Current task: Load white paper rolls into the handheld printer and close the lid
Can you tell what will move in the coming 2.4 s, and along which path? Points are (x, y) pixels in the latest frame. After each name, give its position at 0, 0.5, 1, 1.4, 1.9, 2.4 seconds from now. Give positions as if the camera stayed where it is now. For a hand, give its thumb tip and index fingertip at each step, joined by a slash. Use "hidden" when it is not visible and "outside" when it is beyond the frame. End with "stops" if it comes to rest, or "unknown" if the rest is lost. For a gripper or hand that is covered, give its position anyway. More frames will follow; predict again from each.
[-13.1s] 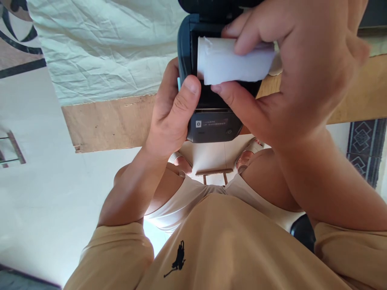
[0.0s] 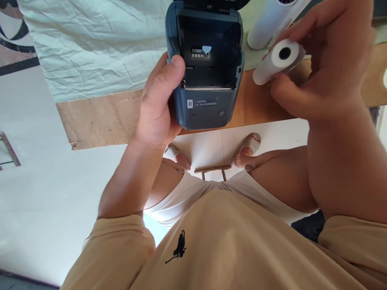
dark blue handheld printer: (206, 66) (208, 67) (206, 72) (200, 71) (206, 69) (208, 71)
white paper roll with narrow core: (277, 62) (251, 56) (216, 49) (204, 74) (211, 75) hidden
left hand: (174, 50)/(200, 56) (178, 54)/(204, 54) (178, 63)/(200, 53) (176, 73)/(191, 50) (203, 113)/(192, 20) (203, 122)/(189, 27)

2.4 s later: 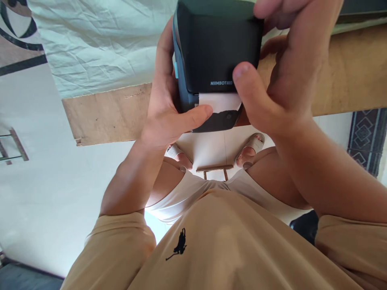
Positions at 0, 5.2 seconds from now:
left hand: (207, 120)/(197, 19) (185, 51)/(201, 58)
right hand: (245, 73)/(251, 15) (304, 56)/outside

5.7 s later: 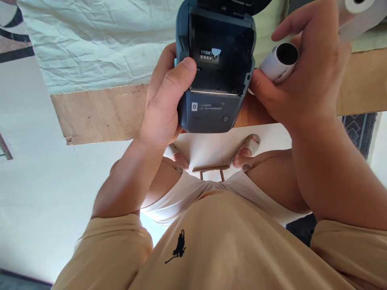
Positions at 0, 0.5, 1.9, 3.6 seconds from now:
dark blue handheld printer: (215, 71) (215, 73) (234, 77) (238, 72)
right hand: (251, 77)/(275, 37) (256, 80)/(271, 44) unknown

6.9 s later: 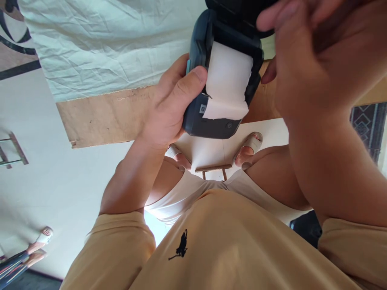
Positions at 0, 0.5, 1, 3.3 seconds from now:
dark blue handheld printer: (224, 77) (219, 83) (203, 69) (208, 66)
white paper roll with wide black core: hidden (227, 83) hidden (258, 51)
left hand: (201, 57)/(212, 75) (205, 63)/(205, 84) (170, 49)/(187, 67) (181, 45)/(199, 63)

